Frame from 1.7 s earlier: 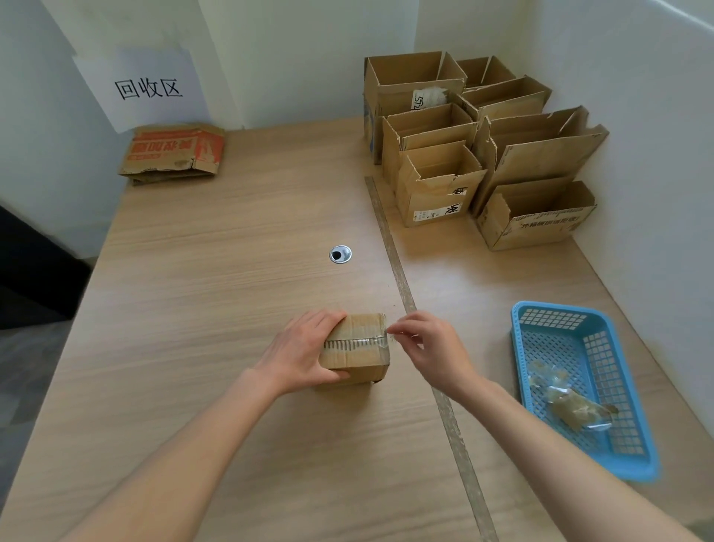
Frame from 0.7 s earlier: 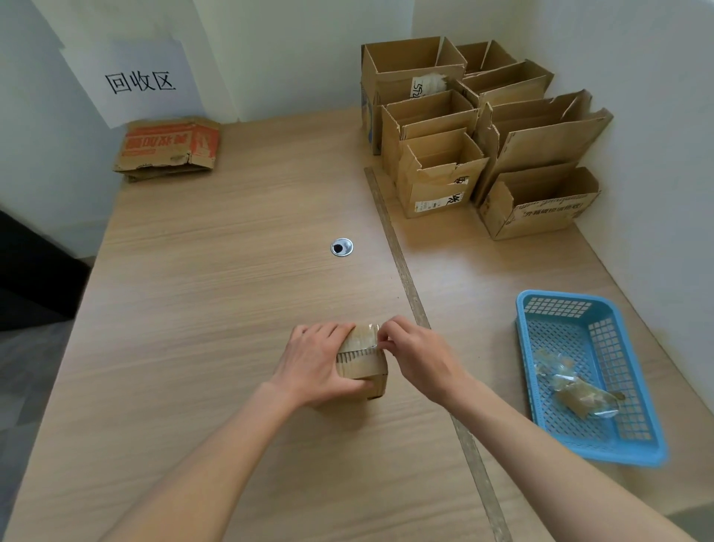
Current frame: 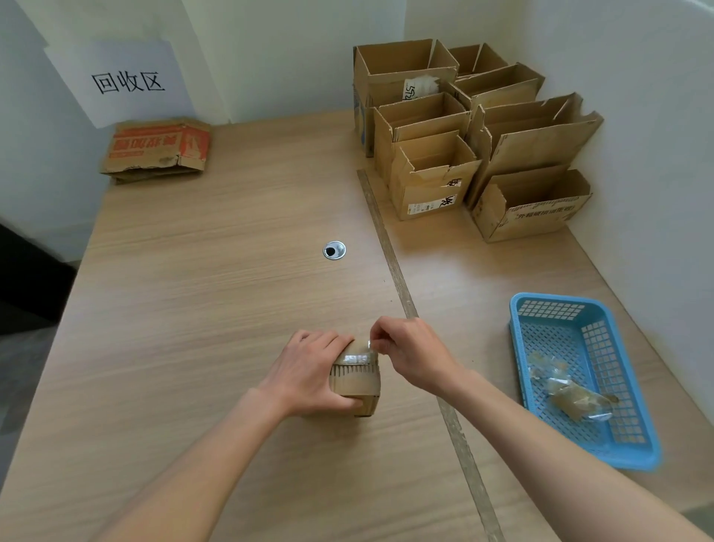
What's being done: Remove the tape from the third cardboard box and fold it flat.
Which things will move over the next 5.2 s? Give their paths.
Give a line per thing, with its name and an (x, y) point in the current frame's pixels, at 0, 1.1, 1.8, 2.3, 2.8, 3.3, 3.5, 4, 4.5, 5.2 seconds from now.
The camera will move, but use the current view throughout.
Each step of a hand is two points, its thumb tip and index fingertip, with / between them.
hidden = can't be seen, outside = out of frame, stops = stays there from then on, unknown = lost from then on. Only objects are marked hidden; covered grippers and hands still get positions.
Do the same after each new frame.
small cardboard box with torn flaps: (348, 377) (357, 379) (353, 345) (366, 339) (370, 346) (368, 342) (370, 344) (375, 345) stops
long strip of clear tape: (358, 358) (365, 365) (370, 340) (369, 332) (375, 334) (377, 331) (380, 330) (385, 342) (393, 348) (393, 345)
left hand: (361, 402)/(352, 339) (370, 411)/(364, 344) (330, 380)/(334, 316) (370, 386)/(351, 318) (369, 380)/(355, 324) (377, 370)/(355, 328) (386, 366)/(360, 326) (379, 368)/(368, 319) stops
right hand: (376, 340)/(376, 342) (383, 366)/(384, 365) (392, 339)/(394, 344) (372, 359)/(375, 363) (369, 367)/(372, 363) (389, 358)/(394, 360) (394, 362)/(392, 361) (391, 363)/(389, 367) (386, 367)/(394, 371) (381, 380)/(388, 382)

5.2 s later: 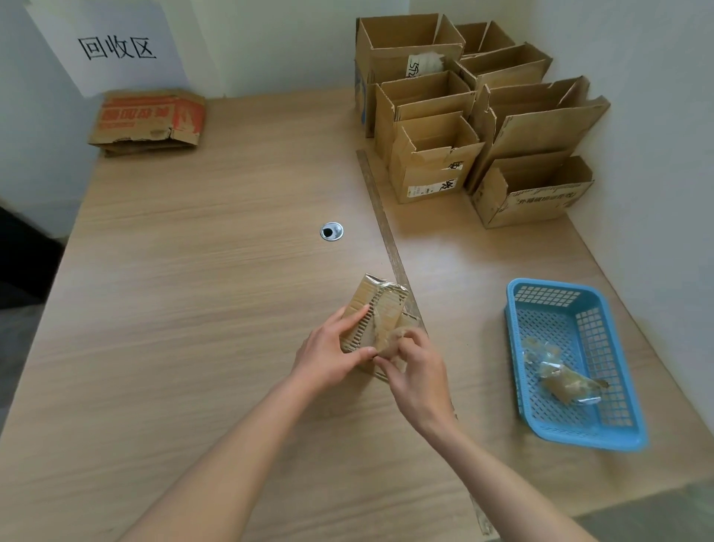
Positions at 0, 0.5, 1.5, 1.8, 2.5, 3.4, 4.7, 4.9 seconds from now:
small cardboard box with torn flaps: (375, 324) (387, 337) (348, 339) (350, 341) (342, 351) (349, 350) (413, 355) (413, 356)
long strip of clear tape: (389, 326) (420, 290) (439, 314) (409, 354) (377, 346) (417, 325) (552, 367) (558, 373)
left hand: (376, 349)/(369, 301) (372, 358)/(382, 308) (331, 355)/(343, 299) (334, 356)/(346, 300) (366, 363)/(368, 301) (364, 370)/(370, 310) (441, 373)/(429, 311) (446, 377)/(429, 309)
right hand: (377, 360)/(384, 362) (428, 292)/(422, 262) (474, 310)/(464, 293) (472, 289)/(461, 272) (374, 357)/(376, 348) (404, 301)/(400, 301) (562, 404)/(553, 361) (535, 351)/(541, 324)

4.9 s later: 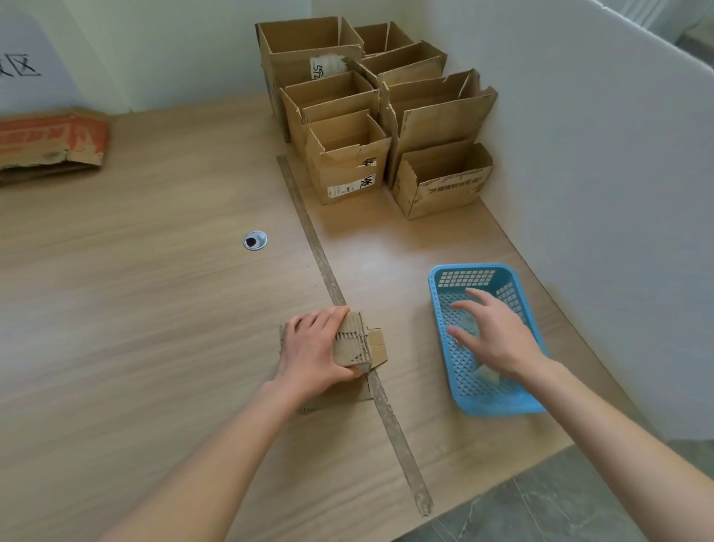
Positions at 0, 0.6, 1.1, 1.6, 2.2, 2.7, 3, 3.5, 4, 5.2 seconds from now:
small cardboard box with torn flaps: (335, 354) (320, 361) (305, 343) (296, 325) (300, 347) (303, 348) (305, 349) (307, 346) (308, 364) outside
long strip of clear tape: (479, 347) (496, 361) (496, 361) (496, 361) (496, 361) (496, 361) (496, 361) (496, 361) (496, 361) hidden
left hand: (367, 369)/(347, 305) (314, 359)/(291, 315) (289, 356)/(262, 300) (250, 375)/(255, 320) (297, 351)/(278, 340) (303, 353)/(276, 321) (303, 352)/(278, 321) (294, 346)/(273, 319) (296, 371)/(254, 341) unknown
right hand: (446, 330)/(452, 304) (344, 382)/(349, 369) (322, 346)/(333, 287) (369, 333)/(321, 295) (319, 353)/(317, 326) (312, 348)/(316, 312) (311, 347)/(316, 311) (336, 323)/(327, 295) (342, 366)/(334, 330) outside

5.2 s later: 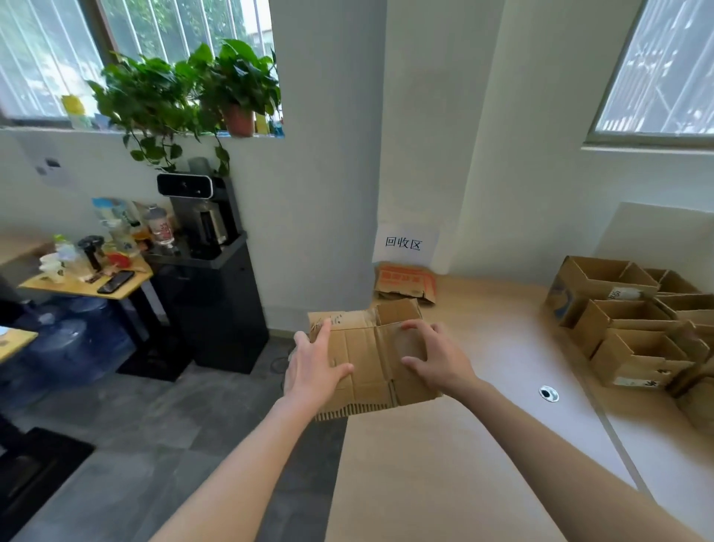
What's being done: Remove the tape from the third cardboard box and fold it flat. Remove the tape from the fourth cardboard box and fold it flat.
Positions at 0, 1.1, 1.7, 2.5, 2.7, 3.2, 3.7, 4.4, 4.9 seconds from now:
small cardboard box with torn flaps: (371, 358) (388, 269) (401, 275) (402, 291) (402, 286) (407, 279) stops
left hand: (352, 362)/(323, 315) (378, 267)/(369, 245) (396, 272)/(388, 258) (403, 290)/(400, 279) (404, 283)/(401, 272) (401, 266)/(403, 253) (440, 269)/(449, 246) outside outside
right hand: (401, 357)/(401, 326) (406, 271)/(410, 257) (415, 275)/(417, 267) (409, 286)/(415, 278) (409, 279)/(415, 275) (420, 272)/(430, 266) (473, 288)/(501, 275) outside outside

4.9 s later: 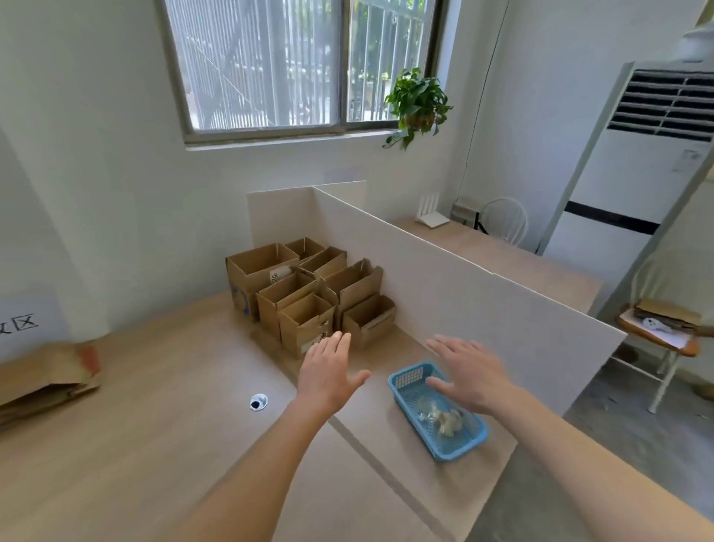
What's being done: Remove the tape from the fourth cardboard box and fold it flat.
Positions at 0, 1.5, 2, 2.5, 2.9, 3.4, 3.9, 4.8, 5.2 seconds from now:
oblong cardboard box with printed text: (369, 321) (365, 328) (312, 360) (285, 406) (320, 477) (316, 473) (315, 476) (316, 474) (323, 474)
small piece of clear tape: hidden hidden hidden hidden hidden (352, 442) (352, 442) (364, 450) (375, 454)
left hand: (371, 366)/(347, 328) (365, 344)/(340, 330) (302, 374)/(273, 364) (266, 430)/(238, 423) (323, 498)/(281, 464) (346, 472)/(313, 442) (348, 483)/(316, 450) (353, 473)/(318, 444) (360, 477)/(325, 442)
right hand: (425, 374)/(427, 334) (386, 353)/(380, 340) (344, 380)/(345, 334) (317, 399)/(317, 369) (335, 442)/(344, 419) (341, 462)/(336, 430) (349, 469)/(342, 430) (366, 455)/(366, 454) (375, 454)/(378, 458)

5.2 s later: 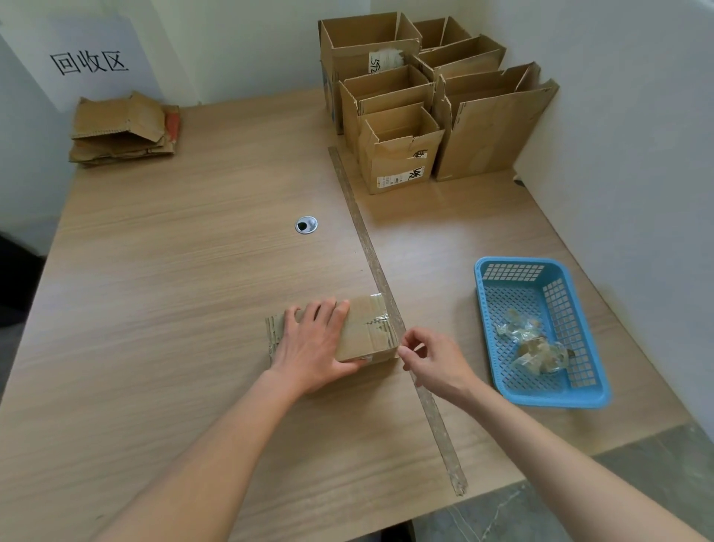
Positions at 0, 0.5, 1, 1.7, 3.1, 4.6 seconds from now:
oblong cardboard box with printed text: (332, 333) (338, 349) (334, 345) (341, 339) (392, 338) (391, 339)
small piece of clear tape: (396, 348) (401, 323) (380, 338) (473, 308) (496, 337) (502, 341)
left hand: (367, 363)/(344, 301) (364, 387)/(354, 319) (360, 380)/(352, 315) (366, 372)/(360, 309) (424, 374)/(407, 311) (425, 375)/(406, 310)
right hand: (401, 347)/(403, 354) (410, 319)/(414, 324) (385, 336)/(387, 338) (472, 307)/(475, 309) (502, 338)/(494, 331) (519, 346)/(506, 340)

